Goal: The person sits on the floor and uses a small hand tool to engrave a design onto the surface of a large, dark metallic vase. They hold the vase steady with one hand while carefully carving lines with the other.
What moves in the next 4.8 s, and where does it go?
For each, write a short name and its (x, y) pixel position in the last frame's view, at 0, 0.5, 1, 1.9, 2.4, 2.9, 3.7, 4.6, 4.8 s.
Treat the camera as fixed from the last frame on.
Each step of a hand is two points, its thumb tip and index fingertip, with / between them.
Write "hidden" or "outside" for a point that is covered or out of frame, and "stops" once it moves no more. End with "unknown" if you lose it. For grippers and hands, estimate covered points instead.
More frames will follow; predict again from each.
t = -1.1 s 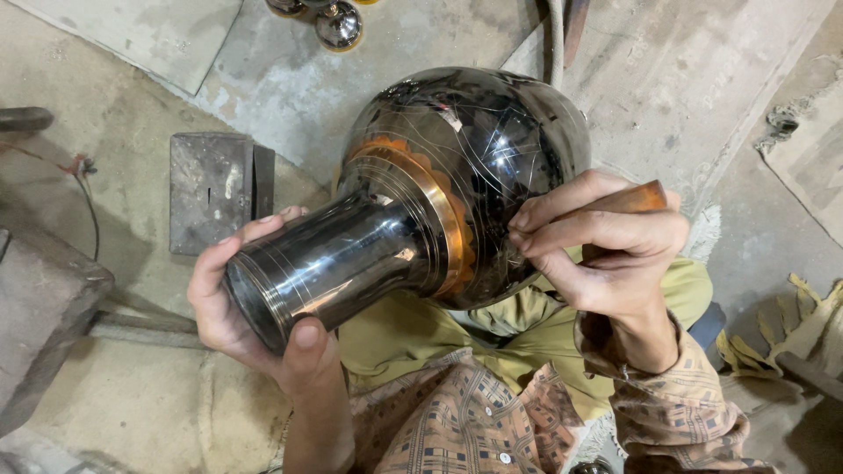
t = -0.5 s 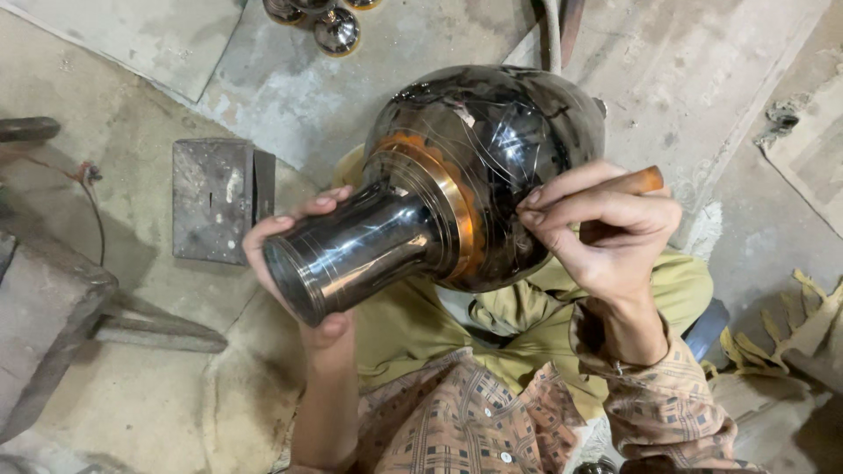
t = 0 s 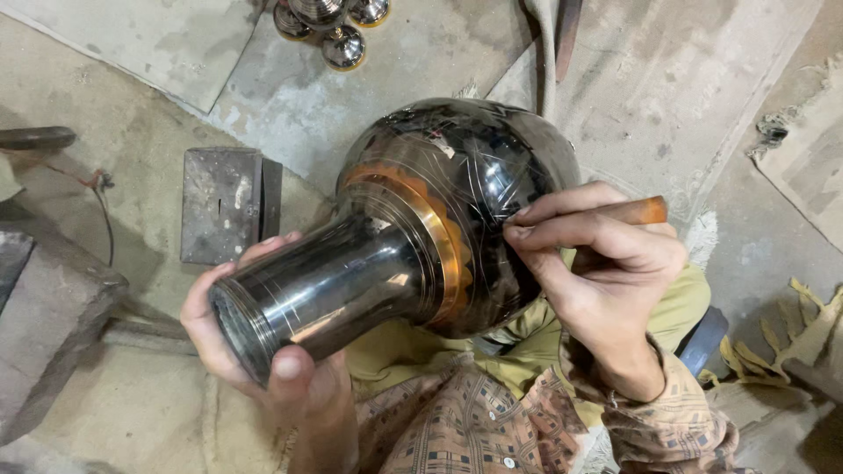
large dark metallic vase with orange band: (415, 230) (415, 222) (414, 218) (414, 221) (418, 222) (416, 221) (418, 215) (420, 214) (432, 210)
engraving tool with orange-brown handle: (609, 216) (590, 203) (596, 210) (596, 232) (595, 238) (590, 241) (592, 250) (597, 248) (601, 243)
left hand: (277, 346)/(224, 269) (299, 337)/(236, 255) (288, 323)/(214, 255) (290, 321)/(212, 253) (286, 316)/(215, 253) (284, 310)/(212, 250) (282, 301)/(216, 241) (298, 339)/(199, 253) (353, 329)/(254, 216)
right hand: (522, 237)/(524, 234) (508, 212)/(513, 218) (511, 215)/(517, 216) (512, 236)/(519, 241) (515, 245)/(519, 252) (516, 259)/(518, 265) (527, 265)/(521, 267) (526, 261)/(526, 273) (525, 255)/(534, 264)

